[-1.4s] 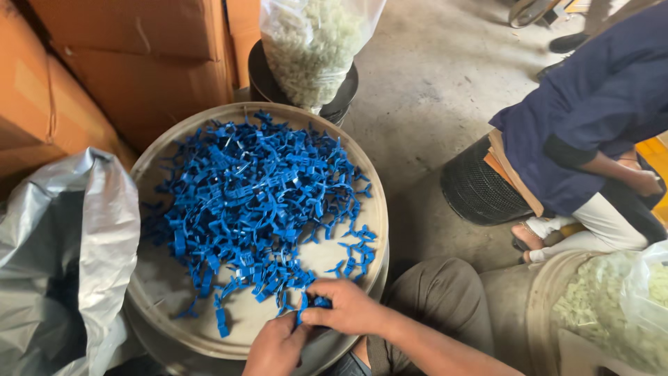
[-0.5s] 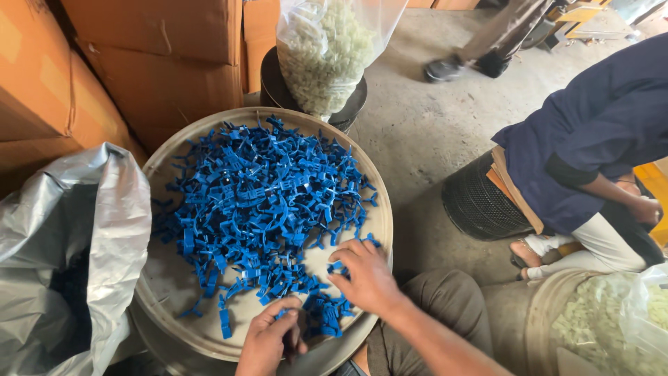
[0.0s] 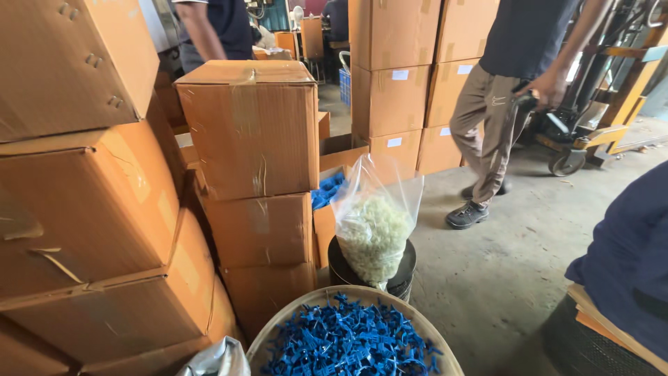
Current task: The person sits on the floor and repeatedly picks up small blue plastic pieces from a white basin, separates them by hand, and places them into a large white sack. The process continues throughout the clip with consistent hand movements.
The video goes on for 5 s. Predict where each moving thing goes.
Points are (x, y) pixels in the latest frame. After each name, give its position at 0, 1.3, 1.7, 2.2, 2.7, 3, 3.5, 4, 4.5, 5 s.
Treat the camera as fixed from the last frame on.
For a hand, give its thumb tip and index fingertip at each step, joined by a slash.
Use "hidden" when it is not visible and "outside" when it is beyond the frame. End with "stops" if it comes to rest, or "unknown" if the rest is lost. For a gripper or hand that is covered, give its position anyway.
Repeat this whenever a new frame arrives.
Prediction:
left hand: (339, 345)/(344, 340) outside outside outside outside outside outside outside outside outside
right hand: (394, 351)/(397, 345) outside outside outside outside outside outside outside outside outside

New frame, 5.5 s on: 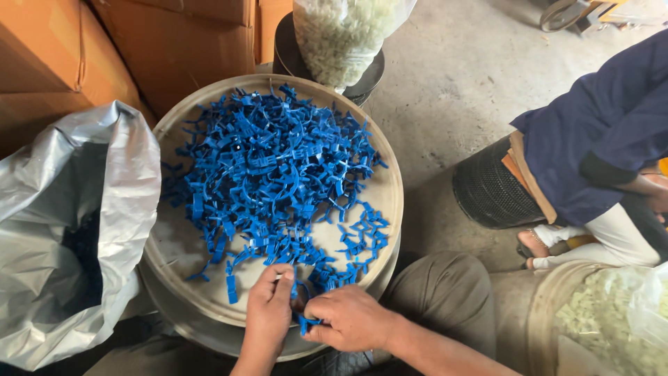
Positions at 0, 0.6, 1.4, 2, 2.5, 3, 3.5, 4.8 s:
handful of small blue plastic pieces: (293, 295) (289, 291) (281, 293) (286, 300) (294, 303) (274, 306) (291, 310) (296, 318)
left hand: (289, 272)/(294, 272) (274, 268)/(290, 268) (266, 271)/(276, 275) (286, 272)/(289, 273) (288, 277)/(286, 287) (271, 280)/(276, 271) (299, 282)/(302, 290) (297, 277)/(306, 293)
right hand: (308, 338)/(318, 323) (339, 255)/(334, 247) (336, 223)/(342, 207) (332, 275)/(328, 265) (314, 300)/(317, 293) (351, 210)/(358, 209) (310, 311)/(318, 304) (313, 304)/(314, 296)

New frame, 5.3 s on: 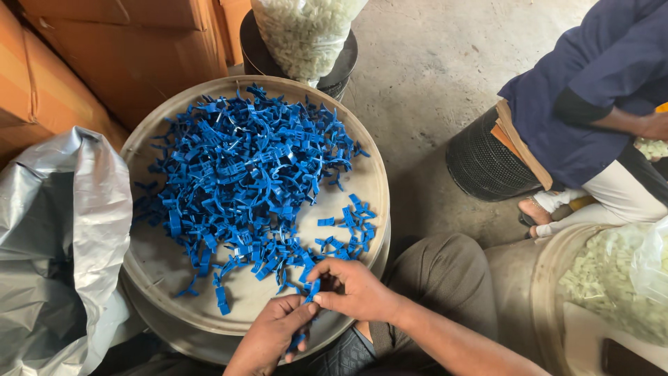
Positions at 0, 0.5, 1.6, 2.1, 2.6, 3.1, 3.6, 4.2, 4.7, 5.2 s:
handful of small blue plastic pieces: (297, 334) (277, 312) outside hidden hidden hidden hidden hidden hidden hidden
handful of small blue plastic pieces: hidden hidden hidden hidden hidden hidden hidden (264, 287) (283, 294) (260, 304)
left hand: (313, 305)/(311, 321) (279, 271)/(283, 289) outside outside (175, 318)/(166, 312) (236, 283)/(233, 279) (265, 283)/(261, 277) (277, 280)/(284, 286) (298, 299)/(288, 304) (253, 287)/(262, 299)
right hand: (316, 299)/(310, 281) (352, 238)/(354, 235) (310, 292)/(307, 274) (295, 269)/(291, 251) (312, 258)/(309, 246) (322, 255)/(313, 247) (296, 266)/(303, 254) (289, 305)/(287, 287) (289, 295)/(290, 282) (295, 259)/(291, 239)

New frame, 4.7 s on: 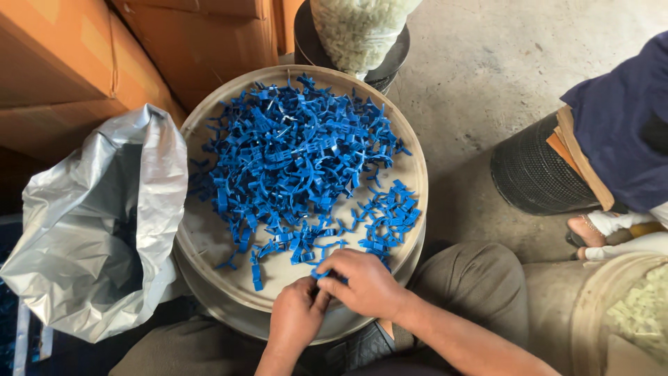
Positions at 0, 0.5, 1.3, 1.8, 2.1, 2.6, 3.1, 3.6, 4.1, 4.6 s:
handful of small blue plastic pieces: (316, 282) (294, 288) (315, 292) (298, 288) (305, 289) stops
left hand: (329, 289)/(319, 292) (289, 271)/(296, 283) (335, 289)/(327, 278) (301, 277)/(299, 265) (311, 276)/(311, 272) (311, 272)/(310, 278) (312, 272)/(308, 264) (313, 270)/(319, 288) (297, 269)/(302, 271) (306, 274)/(308, 274)
right hand: (324, 284)/(325, 272) (332, 250)/(331, 230) (333, 300)/(307, 271) (345, 262)/(346, 254) (345, 237)/(336, 229) (346, 252)/(336, 244) (340, 256)/(335, 244) (332, 274)/(336, 260) (315, 259)/(320, 229) (330, 234)/(334, 227)

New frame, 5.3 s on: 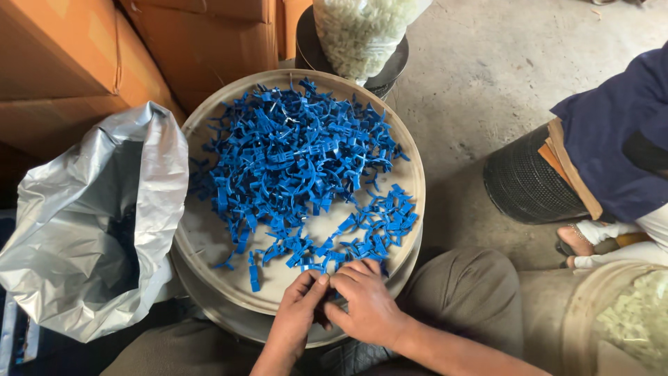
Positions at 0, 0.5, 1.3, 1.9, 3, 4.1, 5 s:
handful of small blue plastic pieces: (323, 301) (317, 307) (301, 294) (316, 288) hidden (299, 285) (314, 287)
left hand: (321, 276)/(326, 284) (320, 288)/(325, 296) (302, 276)/(306, 267) (327, 291)/(331, 289) (223, 268)/(223, 268) (319, 275)/(316, 275) (326, 276)/(324, 286)
right hand: (327, 304)/(332, 287) (335, 293)/(347, 290) (352, 237)/(344, 232) (350, 272)/(349, 258) (324, 172)/(324, 158) (342, 277)/(341, 266) (340, 292)/(331, 261)

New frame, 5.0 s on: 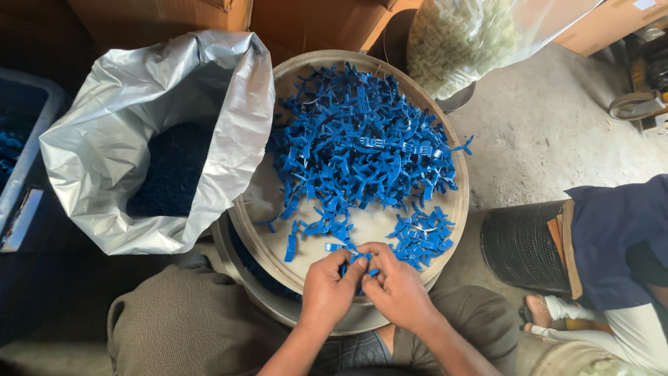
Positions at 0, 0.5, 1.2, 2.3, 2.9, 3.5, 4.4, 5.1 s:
handful of small blue plastic pieces: (345, 268) (331, 269) (344, 274) (339, 270) (346, 278) (362, 294) (342, 281) (318, 260)
left hand: (363, 262)/(355, 271) (330, 243)/(331, 250) (352, 251)/(348, 253) (342, 247)/(345, 250) (360, 259)/(359, 259) (379, 300)/(370, 301) (361, 270)/(365, 271) (314, 233)/(316, 238)
right hand: (369, 282)/(368, 249) (374, 262)/(374, 235) (381, 260)/(383, 251) (407, 263)/(402, 247) (378, 261)/(383, 255) (373, 282)/(371, 275) (306, 287)/(296, 245) (362, 270)/(366, 256)

